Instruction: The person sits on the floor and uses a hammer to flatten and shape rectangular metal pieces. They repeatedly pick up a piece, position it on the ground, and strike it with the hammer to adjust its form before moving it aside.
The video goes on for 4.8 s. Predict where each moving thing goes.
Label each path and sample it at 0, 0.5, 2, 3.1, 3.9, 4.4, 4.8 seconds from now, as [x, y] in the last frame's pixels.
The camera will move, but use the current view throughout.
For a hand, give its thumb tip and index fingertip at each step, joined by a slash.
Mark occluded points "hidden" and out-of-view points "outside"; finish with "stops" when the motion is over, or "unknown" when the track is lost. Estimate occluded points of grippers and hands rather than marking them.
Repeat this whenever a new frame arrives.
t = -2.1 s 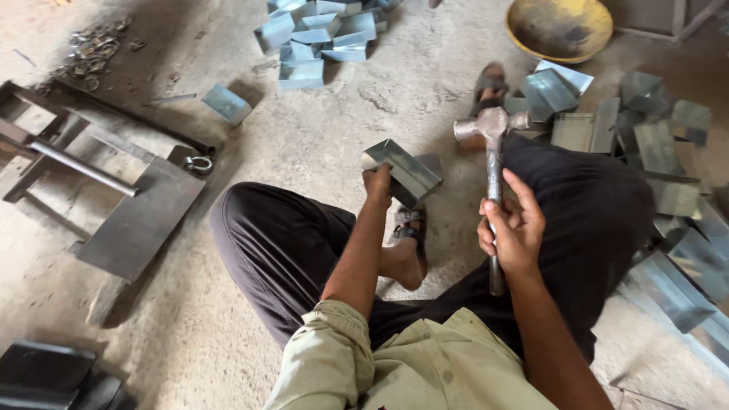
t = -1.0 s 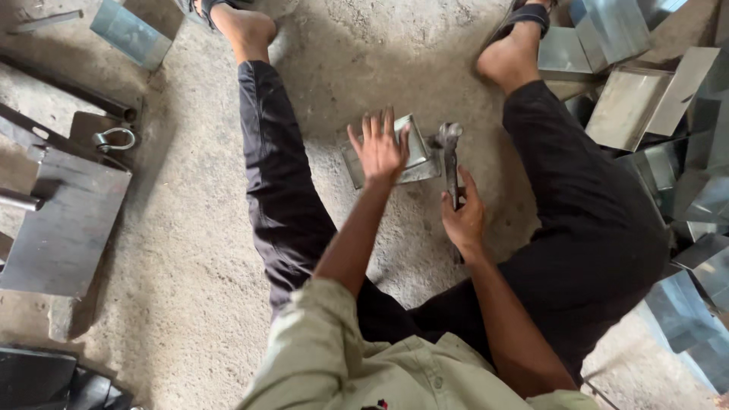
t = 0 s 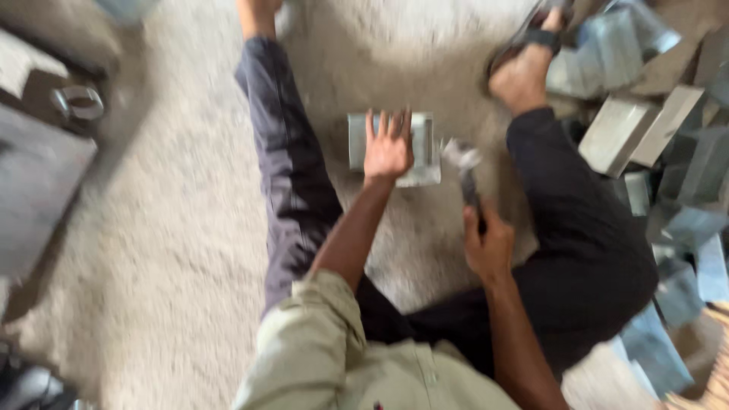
ball-peen hammer: [470, 196] [438, 193] [472, 198] [426, 206] [426, 197] [467, 202] [462, 207]
rectangular sheet-metal tray: [390, 141] [393, 140] [384, 146] [435, 146] [431, 143] [401, 148] [402, 152]
left hand: [410, 133]/[406, 107] [413, 137]/[409, 107] [387, 180]/[397, 161] [453, 145]/[456, 119] [462, 135]/[458, 116] [368, 137]/[360, 104] [401, 195]/[415, 128]
right hand: [466, 208]/[477, 193] [444, 210]/[452, 191] [463, 212]/[478, 187] [422, 208]/[424, 217] [419, 199]/[423, 206] [462, 203]/[459, 219] [458, 207]/[458, 223]

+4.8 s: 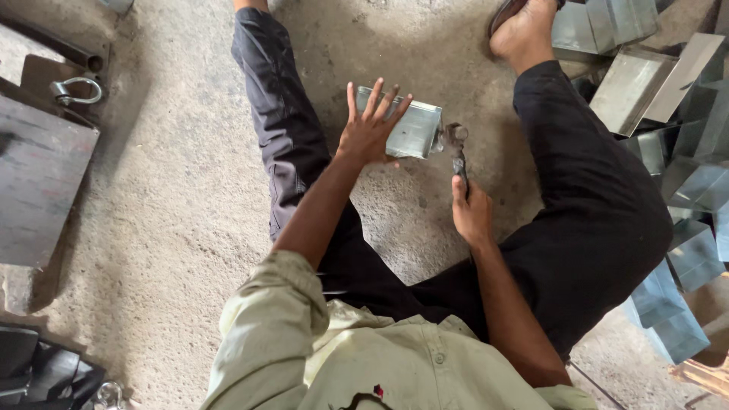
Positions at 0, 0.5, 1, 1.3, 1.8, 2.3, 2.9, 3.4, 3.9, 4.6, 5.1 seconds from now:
ball-peen hammer: [461, 178] [470, 172] [514, 148] [473, 155] [435, 176] [432, 168] [442, 167] [434, 169] [431, 165] [457, 174] [462, 155]
rectangular sheet-metal tray: [398, 123] [401, 112] [396, 110] [392, 115] [416, 97] [427, 90] [422, 97] [425, 98] [420, 101] [402, 98] [391, 109]
left hand: [399, 168]/[410, 96] [398, 153]/[414, 86] [398, 150]/[407, 80] [382, 112]/[353, 62] [404, 75]/[433, 49] [421, 72]/[442, 49] [444, 87]/[446, 66] [446, 88]/[449, 72] [443, 91]/[446, 72] [375, 90]/[376, 57] [409, 146]/[402, 127]
right hand: [456, 178]/[458, 194] [463, 186]/[473, 178] [497, 163]/[509, 154] [464, 175]/[475, 156] [432, 182]/[441, 175] [424, 175]/[429, 168] [435, 172]/[439, 170] [426, 178]/[434, 179] [423, 170]/[432, 173] [451, 175]/[456, 183] [458, 158]/[462, 170]

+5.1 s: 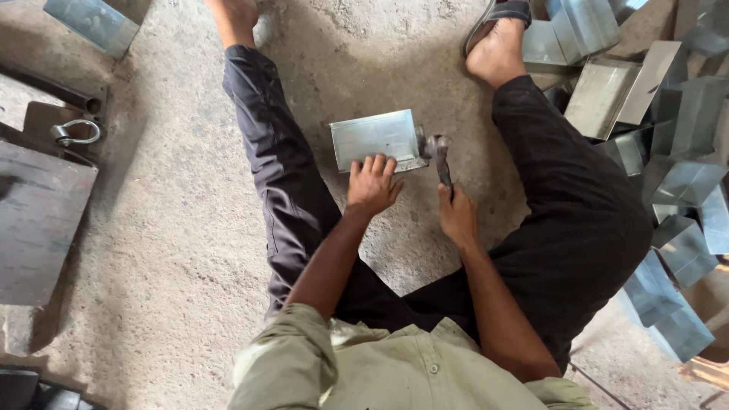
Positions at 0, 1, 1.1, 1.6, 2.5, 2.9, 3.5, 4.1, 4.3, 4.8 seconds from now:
ball-peen hammer: [445, 180] [609, 254] [528, 208] [484, 198] [446, 182] [452, 178] [500, 217] [417, 174] [440, 164] [425, 173]
rectangular sheet-metal tray: [375, 140] [378, 161] [378, 161] [380, 163] [380, 159] [379, 159] [414, 139] stops
left hand: [394, 174]/[386, 157] [398, 136]/[385, 155] [398, 135]/[386, 154] [401, 140]/[391, 153] [402, 135]/[391, 149] [401, 134]/[389, 149] [380, 138]/[388, 149] [382, 134]/[392, 150] stops
right hand: [441, 183]/[446, 194] [556, 245]/[539, 231] [497, 212]/[498, 212] [473, 202]/[471, 196] [446, 189]/[455, 194] [449, 189]/[457, 201] [472, 247]/[505, 214] [430, 196]/[436, 168] stops

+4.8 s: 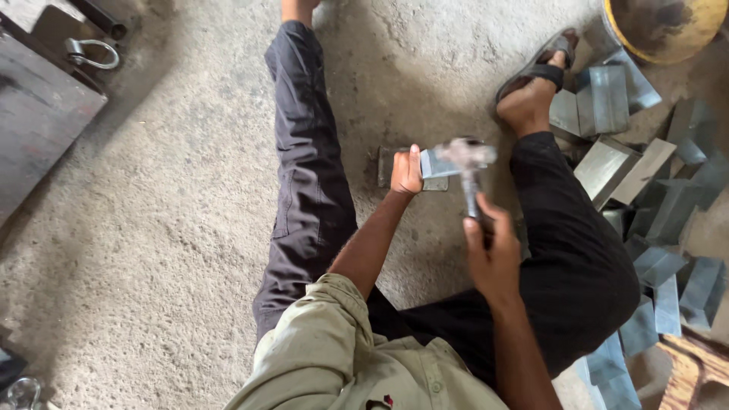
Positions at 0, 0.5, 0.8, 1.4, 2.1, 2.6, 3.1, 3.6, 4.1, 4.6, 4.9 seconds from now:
ball-peen hammer: [472, 196] [505, 209] [498, 200] [477, 200] [506, 230] [461, 214] [476, 199] [491, 205] [495, 219] [478, 205] [463, 201]
rectangular sheet-metal tray: [447, 161] [416, 173] [414, 173] [414, 176] [445, 167] [447, 161] [448, 165] [444, 159] [412, 148] [406, 172] [408, 178]
left hand: [420, 146]/[420, 164] [439, 155]/[423, 168] [437, 154]/[422, 168] [438, 153]/[423, 168] [423, 157]/[420, 168] [419, 157]/[421, 164] [419, 158]/[421, 165] [416, 158]/[416, 157] [431, 170]/[433, 159] [422, 167]/[436, 129] [421, 172]/[433, 135]
right hand: [471, 222]/[483, 198] [493, 223]/[507, 213] [489, 218]/[501, 201] [476, 214]/[484, 194] [497, 251]/[518, 230] [468, 246]/[477, 222] [474, 219]/[489, 198] [476, 233]/[489, 213] [486, 229]/[496, 215] [470, 219]/[482, 206] [461, 206]/[471, 192]

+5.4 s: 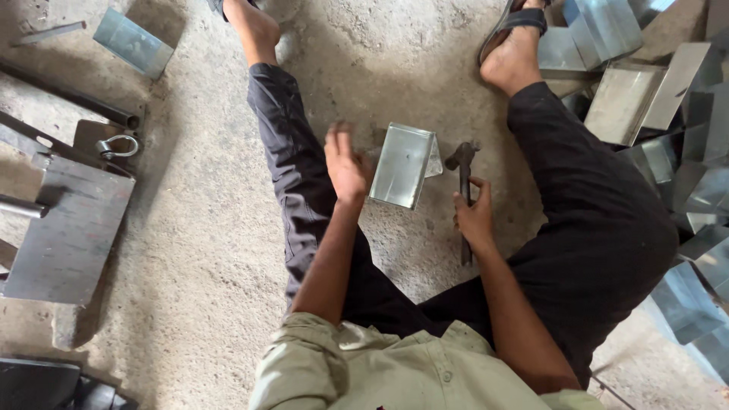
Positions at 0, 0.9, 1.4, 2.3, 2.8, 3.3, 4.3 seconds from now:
ball-peen hammer: [465, 194] [443, 184] [435, 181] [520, 185] [470, 175] [472, 182] [453, 162]
rectangular sheet-metal tray: [402, 165] [386, 174] [395, 168] [385, 162] [386, 163] [384, 158] [365, 150]
left hand: [362, 155]/[357, 132] [383, 154]/[399, 139] [388, 156]/[398, 141] [403, 156]/[405, 143] [403, 149]/[402, 145] [398, 156]/[397, 143] [349, 149]/[326, 131]
right hand: [454, 194]/[468, 180] [438, 191]/[446, 172] [440, 206]/[433, 182] [492, 214]/[518, 200] [458, 197]/[471, 179] [464, 202]/[478, 181] [446, 179]/[456, 165]

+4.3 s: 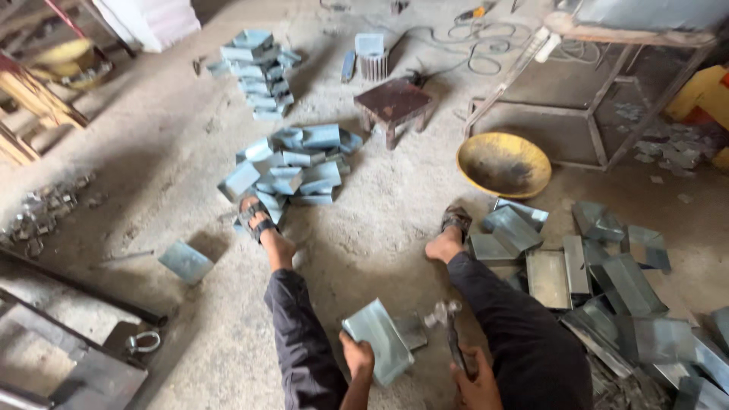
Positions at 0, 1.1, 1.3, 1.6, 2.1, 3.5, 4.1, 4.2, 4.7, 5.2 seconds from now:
ball-peen hammer: [454, 348] [449, 352] [438, 350] [438, 356] [454, 369] [473, 394] [455, 378] [454, 372] [456, 370] [464, 369]
rectangular sheet-metal tray: [377, 341] [386, 335] [373, 332] [373, 333] [382, 317] [383, 340] [395, 360] stops
left hand: [363, 339]/[344, 324] [377, 354]/[359, 344] [371, 358]/[360, 357] [366, 353]/[358, 349] [370, 334]/[358, 329] [400, 345]/[392, 341] [389, 349]/[384, 314] [382, 351]/[381, 318] [387, 346]/[381, 326] [386, 346]/[380, 329]
right hand: [451, 365]/[458, 353] [431, 343]/[446, 335] [426, 343]/[440, 335] [426, 354]/[438, 345] [442, 369]/[453, 360] [461, 388]/[474, 378] [450, 389]/[459, 372] [450, 388]/[458, 371] [452, 384]/[460, 368] [457, 380]/[468, 368]

